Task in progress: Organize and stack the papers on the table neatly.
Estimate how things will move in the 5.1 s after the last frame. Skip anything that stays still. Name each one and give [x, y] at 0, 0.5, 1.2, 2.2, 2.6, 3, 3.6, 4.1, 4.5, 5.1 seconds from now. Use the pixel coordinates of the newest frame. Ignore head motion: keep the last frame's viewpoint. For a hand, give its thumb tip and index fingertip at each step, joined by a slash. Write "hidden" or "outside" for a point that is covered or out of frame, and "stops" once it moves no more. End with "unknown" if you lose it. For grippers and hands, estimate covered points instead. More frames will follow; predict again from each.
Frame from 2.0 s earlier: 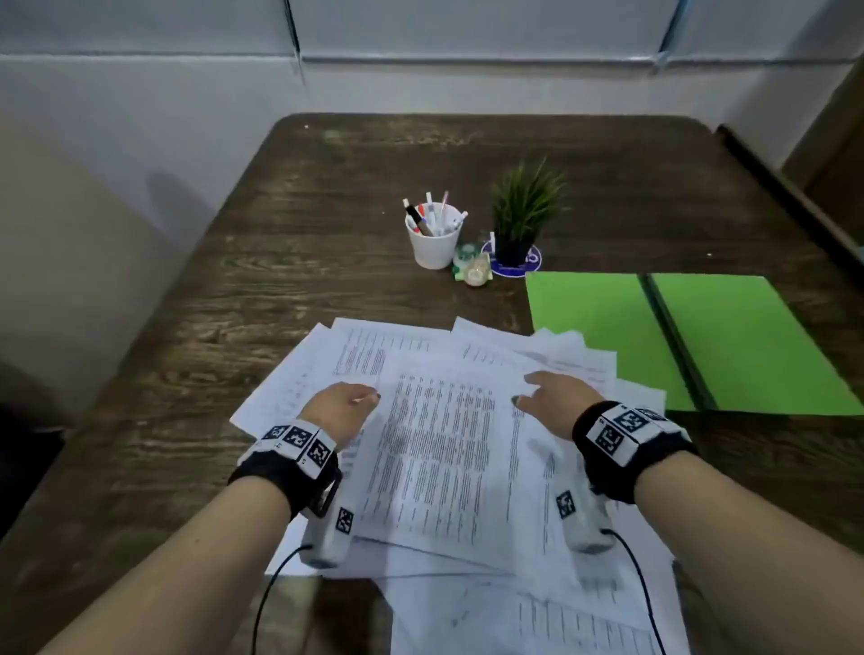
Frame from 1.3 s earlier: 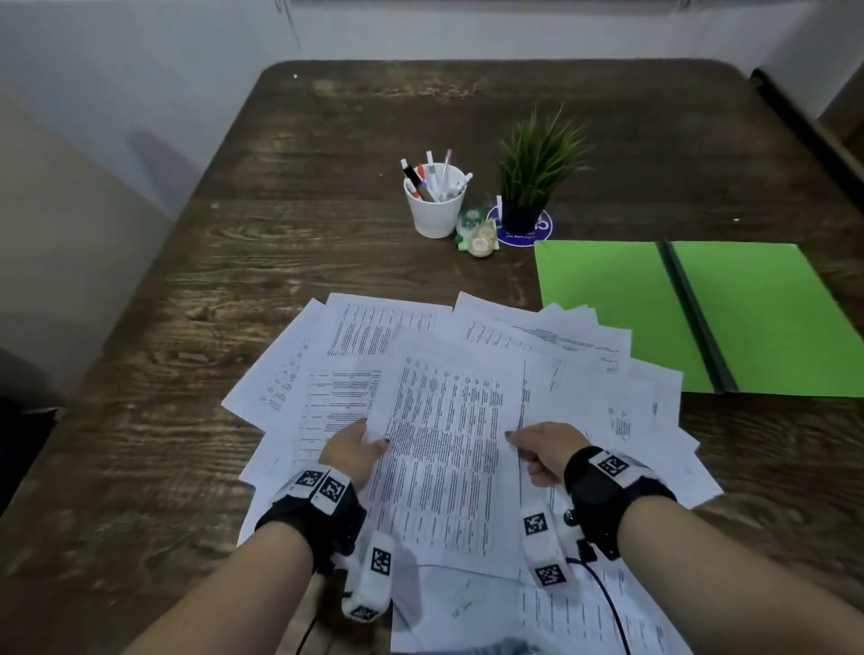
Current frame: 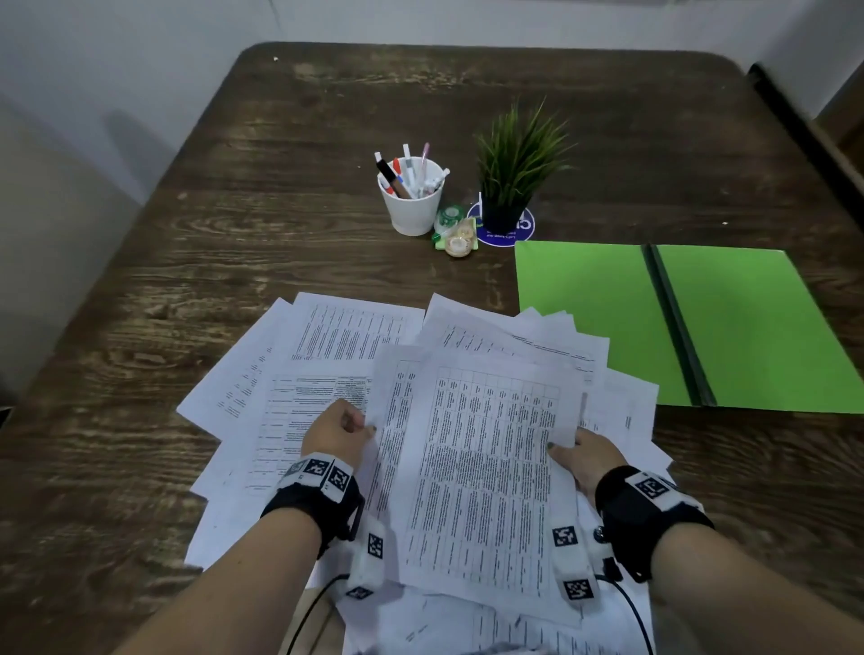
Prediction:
stack of printed papers: [483, 470] [482, 472] [484, 471] [499, 474] [529, 470] [540, 474] [538, 468] [487, 463] [462, 480] [494, 484]
printed table sheet: hidden hidden hidden hidden [441, 415] [448, 428] [435, 438] hidden hidden hidden
left hand: [366, 424]/[361, 426] [392, 417]/[390, 393] [397, 408]/[389, 402] [445, 428]/[449, 397] [428, 408]/[430, 399] [441, 429]/[404, 401] [397, 410]/[403, 405] [395, 427]/[400, 402] [401, 421]/[397, 408] [425, 425]/[428, 407]
right hand: [545, 441]/[545, 438] [547, 442]/[550, 437] [548, 442]/[552, 439] [562, 432]/[563, 423] [583, 444]/[581, 435] [598, 447]/[600, 441] [600, 446]/[603, 442] [554, 431]/[552, 428] [537, 431]/[555, 435] [559, 454]/[559, 441]

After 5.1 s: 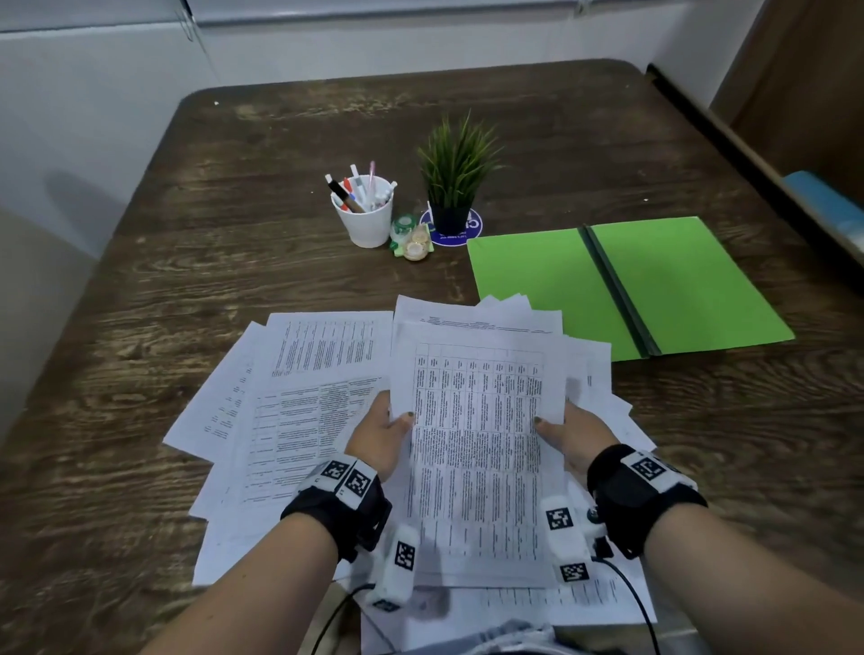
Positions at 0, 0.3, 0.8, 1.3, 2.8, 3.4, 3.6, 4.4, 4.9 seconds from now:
stack of printed papers: [477, 450] [498, 444] [556, 423] [557, 427] [559, 427] [556, 431] [562, 427] [501, 420] [481, 422]
printed table sheet: hidden hidden [450, 451] [454, 440] [451, 449] [413, 418] [406, 395] [486, 408] hidden
left hand: [407, 409]/[408, 394] [421, 412]/[421, 410] [399, 405]/[368, 394] [449, 425]/[397, 406] [421, 436]/[391, 460] [349, 398]/[335, 396] [336, 365]/[324, 353] [421, 348]/[412, 345] [416, 381]/[401, 361]
right hand: [531, 415]/[531, 406] [544, 418]/[546, 411] [601, 407]/[607, 403] [605, 415]/[612, 413] [608, 415]/[609, 411] [605, 410]/[613, 408] [608, 404]/[618, 404] [557, 406]/[550, 394] [541, 389]/[540, 380]

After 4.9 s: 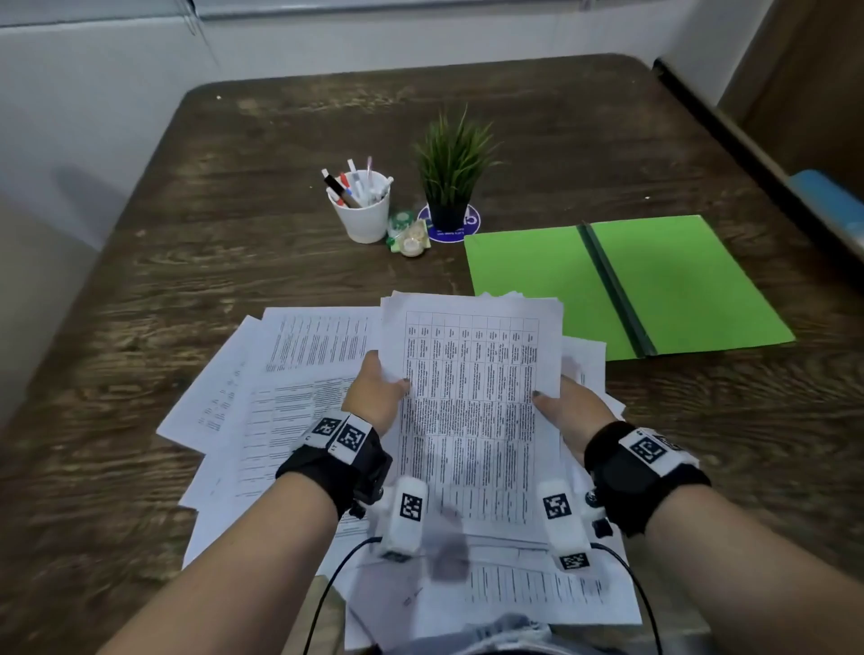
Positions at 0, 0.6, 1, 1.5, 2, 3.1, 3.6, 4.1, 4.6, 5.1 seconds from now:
stack of printed papers: [470, 419] [522, 412] [542, 412] [562, 415] [554, 426] [549, 428] [525, 405] [448, 423] [476, 426] [569, 429]
printed text sheet: [277, 425] [358, 427] [357, 429] [385, 419] [415, 470] hidden hidden hidden hidden hidden
printed table sheet: hidden hidden [446, 369] [446, 369] [446, 369] [358, 455] [375, 381] hidden hidden hidden
printed table sheet: hidden hidden hidden hidden hidden [447, 468] hidden hidden hidden [444, 437]
left hand: [405, 377]/[391, 357] [355, 366]/[363, 351] [353, 403]/[345, 372] [363, 372]/[359, 364] [406, 419]/[402, 397] [306, 404]/[295, 375] [312, 353]/[315, 352] [367, 378]/[371, 384] [403, 389]/[394, 382] [400, 418]/[379, 403]
right hand: [531, 387]/[531, 378] [575, 397]/[578, 394] [592, 405]/[594, 408] [605, 415]/[602, 397] [604, 423]/[600, 407] [600, 426]/[605, 416] [554, 386]/[563, 386] [530, 406]/[527, 390] [541, 401]/[543, 398] [635, 415]/[635, 419]

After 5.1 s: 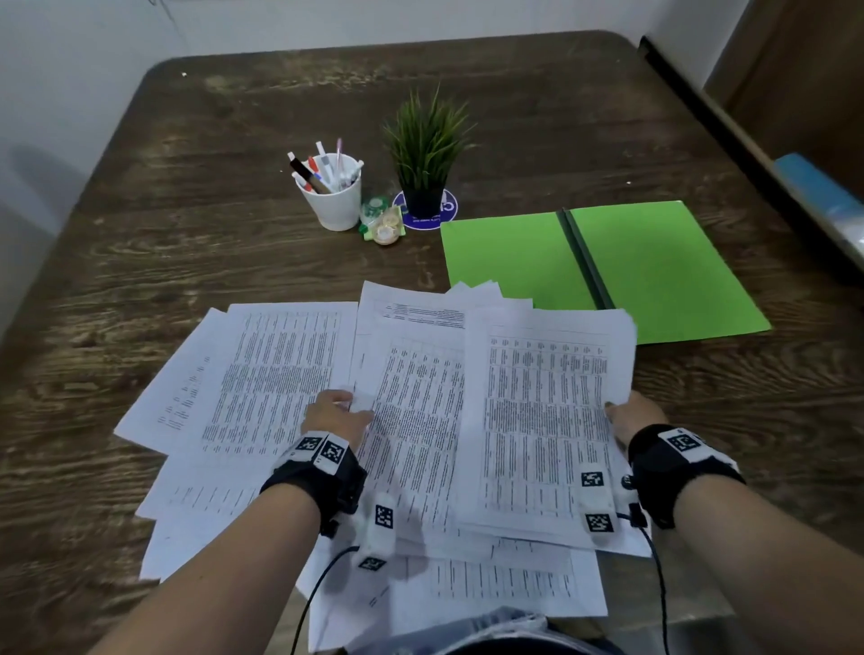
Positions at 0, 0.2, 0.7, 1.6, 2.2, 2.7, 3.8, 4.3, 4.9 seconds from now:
stack of printed papers: [544, 421] [547, 420] [544, 423] [518, 397] [420, 399] [444, 413] [501, 412] stops
printed table sheet: [416, 432] [425, 434] [421, 426] [380, 373] hidden hidden hidden hidden hidden
printed table sheet: [275, 381] [275, 381] [275, 381] [275, 381] [275, 381] [275, 381] [274, 379] [267, 396] [297, 425]
left hand: [370, 414]/[349, 399] [395, 419]/[361, 402] [371, 399]/[370, 397] [305, 353]/[308, 341] [345, 390]/[331, 371] [316, 410]/[314, 391] [219, 382]/[197, 379] [205, 397]/[184, 372] [233, 411]/[238, 404]
right hand: [609, 407]/[610, 411] [612, 410]/[617, 413] [611, 410]/[617, 413] [561, 372]/[566, 375] [497, 353]/[502, 370] [505, 397]/[517, 387] [563, 394]/[574, 400] [564, 416]/[573, 412] [571, 383]/[582, 390]

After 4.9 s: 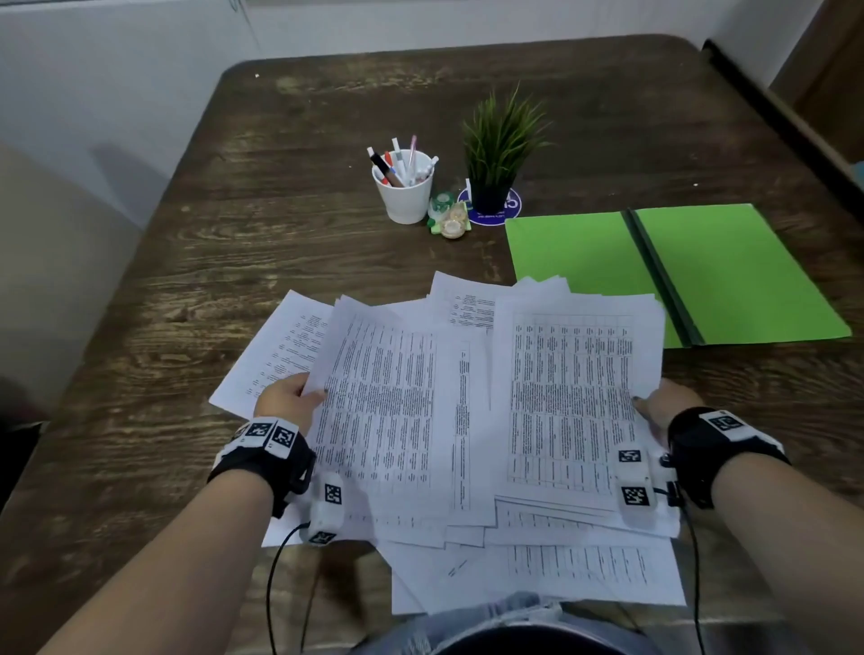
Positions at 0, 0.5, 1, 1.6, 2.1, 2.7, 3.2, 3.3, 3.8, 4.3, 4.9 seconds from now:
stack of printed papers: [572, 401] [573, 407] [572, 410] [573, 411] [572, 411] [572, 411] [581, 407] [594, 400] [618, 370] [557, 378] [556, 404]
printed table sheet: [379, 401] [338, 389] [403, 441] [390, 426] [385, 409] [397, 402] [412, 345] [444, 337] [592, 350] hidden hidden
left hand: [321, 385]/[322, 379] [270, 374]/[265, 366] [343, 421]/[333, 414] [330, 409]/[318, 387] [323, 393]/[324, 364] [333, 376]/[335, 374] [340, 320]/[352, 321] [360, 312]/[372, 308] [465, 327]/[475, 312] [482, 369]/[469, 340] [436, 405]/[437, 384]
right hand: [646, 376]/[653, 385] [636, 394]/[645, 400] [640, 392]/[651, 395] [635, 411]/[648, 404] [646, 389]/[642, 381] [641, 416]/[649, 400] [648, 399]/[662, 403] [656, 394]/[671, 399] [650, 365]/[649, 354] [637, 368]/[620, 375] [621, 393]/[620, 390]

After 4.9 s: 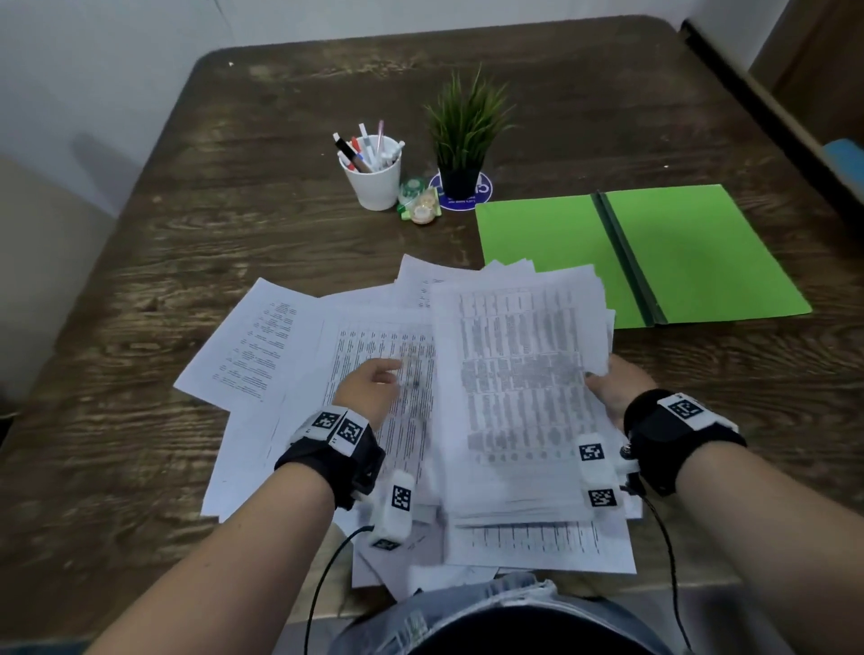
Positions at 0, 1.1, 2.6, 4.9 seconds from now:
stack of printed papers: [520, 385] [563, 393] [489, 376] [572, 382]
printed table sheet: [391, 398] [372, 377] [464, 364] hidden
printed table sheet: hidden [333, 350] [333, 350] [400, 360]
left hand: [397, 386]/[400, 367] [349, 390]/[344, 384] [402, 340]/[380, 329] [350, 352]/[342, 348]
right hand: [580, 372]/[582, 369] [625, 398]/[631, 392] [555, 371]/[545, 356] [620, 401]/[622, 390]

